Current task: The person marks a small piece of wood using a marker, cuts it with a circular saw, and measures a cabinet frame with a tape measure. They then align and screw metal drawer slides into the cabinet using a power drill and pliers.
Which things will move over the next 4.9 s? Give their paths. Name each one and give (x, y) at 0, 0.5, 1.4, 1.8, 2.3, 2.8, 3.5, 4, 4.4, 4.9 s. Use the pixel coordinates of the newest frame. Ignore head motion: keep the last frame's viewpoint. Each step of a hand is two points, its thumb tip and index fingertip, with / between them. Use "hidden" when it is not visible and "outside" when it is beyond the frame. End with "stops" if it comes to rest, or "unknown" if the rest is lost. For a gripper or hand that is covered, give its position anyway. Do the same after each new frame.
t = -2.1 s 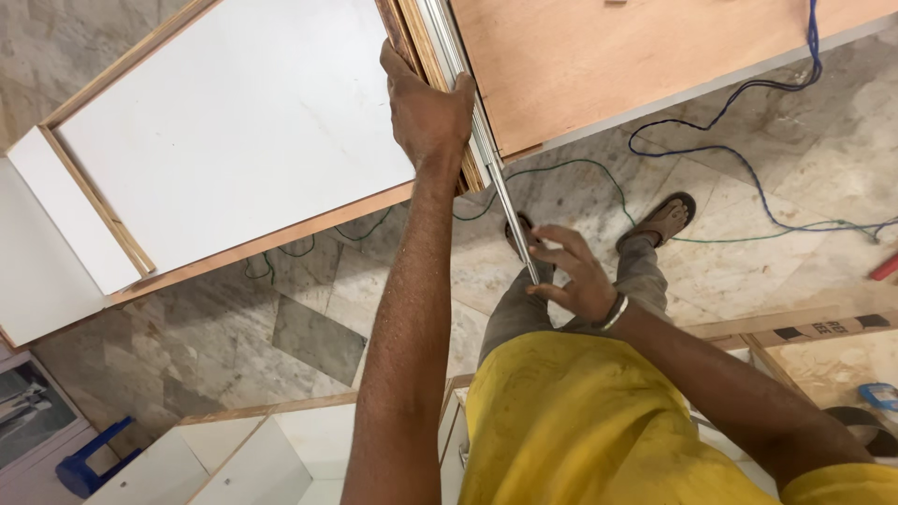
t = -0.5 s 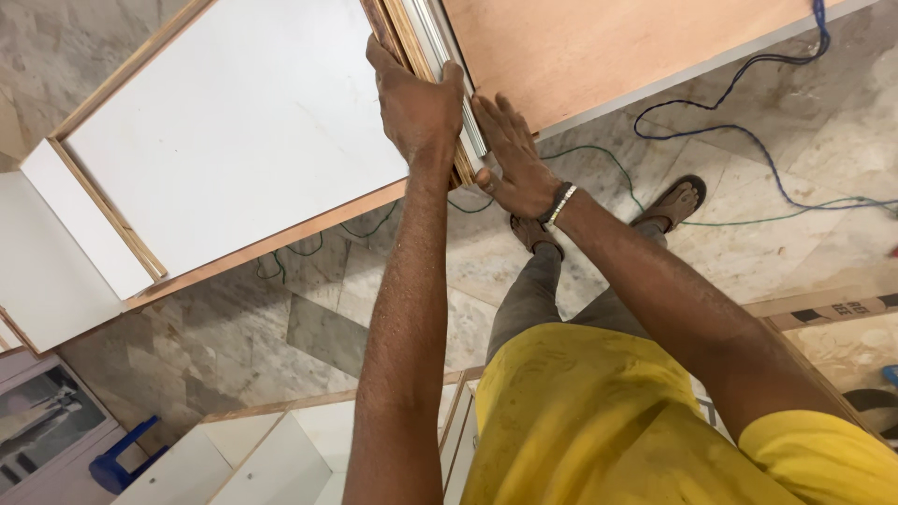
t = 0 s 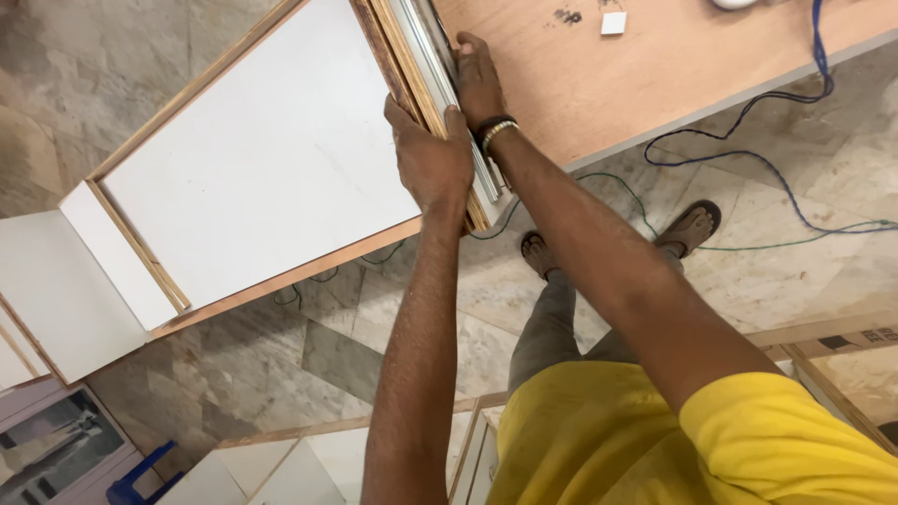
metal drawer slide: (443, 81) (450, 100) (446, 89) (446, 56) (440, 55) (452, 88) stops
red-handled pincer pliers: hidden hidden hidden hidden hidden hidden outside outside outside (604, 206)
left hand: (455, 116)/(381, 101) (452, 110)/(381, 98) (452, 111)/(384, 101) (460, 111)/(405, 92) (460, 118)/(400, 105) (494, 124)/(410, 105) (696, 148)/(651, 150) (776, 111)/(720, 114) (830, 37)/(789, 13) (583, 175)/(579, 176)
right hand: (472, 44)/(462, 32) (462, 78)/(462, 51) (504, 184)/(484, 135) (508, 208)/(488, 145) (506, 209)/(485, 160) (847, 18)/outside outside unknown

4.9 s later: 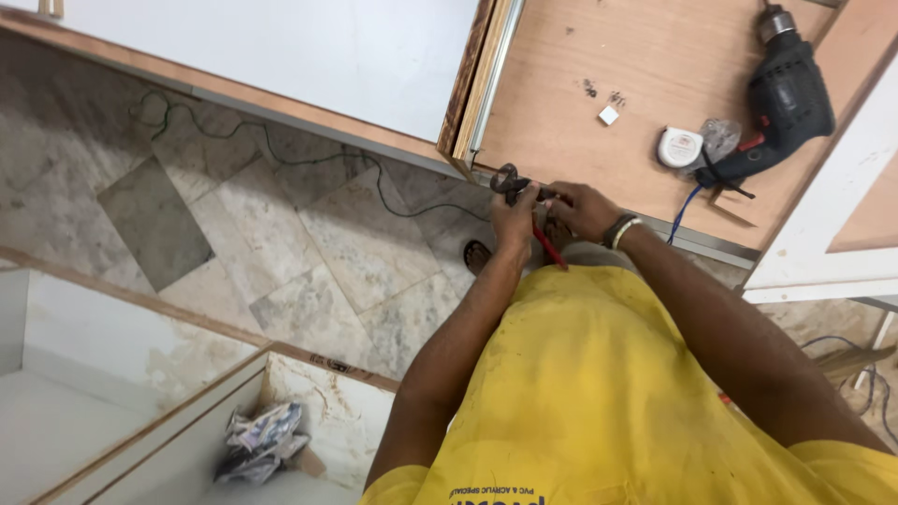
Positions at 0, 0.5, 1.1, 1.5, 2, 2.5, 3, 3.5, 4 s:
red-handled pincer pliers: (530, 213) (516, 181) (515, 178) (498, 202) (489, 236) (563, 198) (635, 50) outside outside
left hand: (535, 182)/(530, 183) (511, 154)/(507, 158) (508, 157)/(508, 163) (505, 180)/(489, 173) (507, 211)/(494, 206) (555, 180)/(558, 190) (565, 1)/outside outside outside
right hand: (548, 206)/(539, 194) (535, 166)/(529, 170) (532, 197)/(535, 199) (492, 236)/(500, 245) (501, 266)/(488, 263) (576, 233)/(569, 235) (645, 94)/(634, 90) outside outside

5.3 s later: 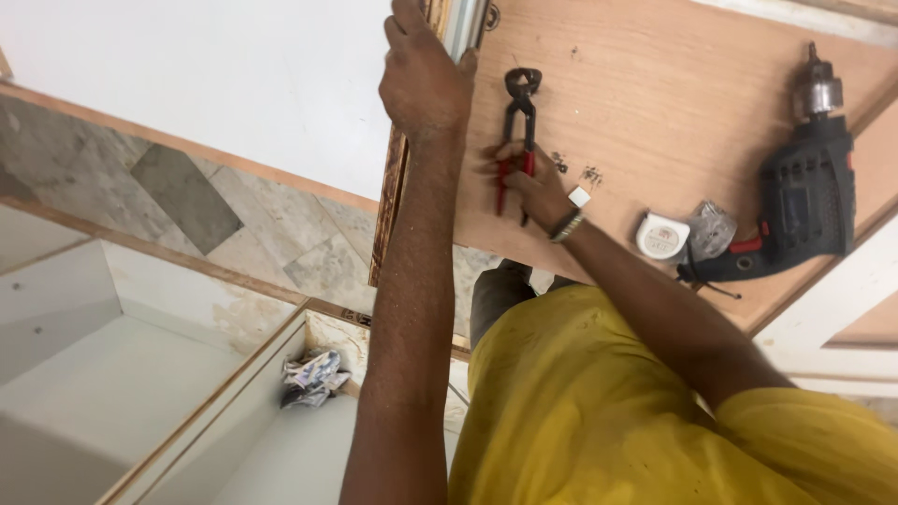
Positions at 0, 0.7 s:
red-handled pincer pliers: (518, 133) (684, 166)
left hand: (475, 49)/(406, 10) (457, 113)/(393, 55)
right hand: (512, 178)/(506, 157) (668, 199)/(680, 178)

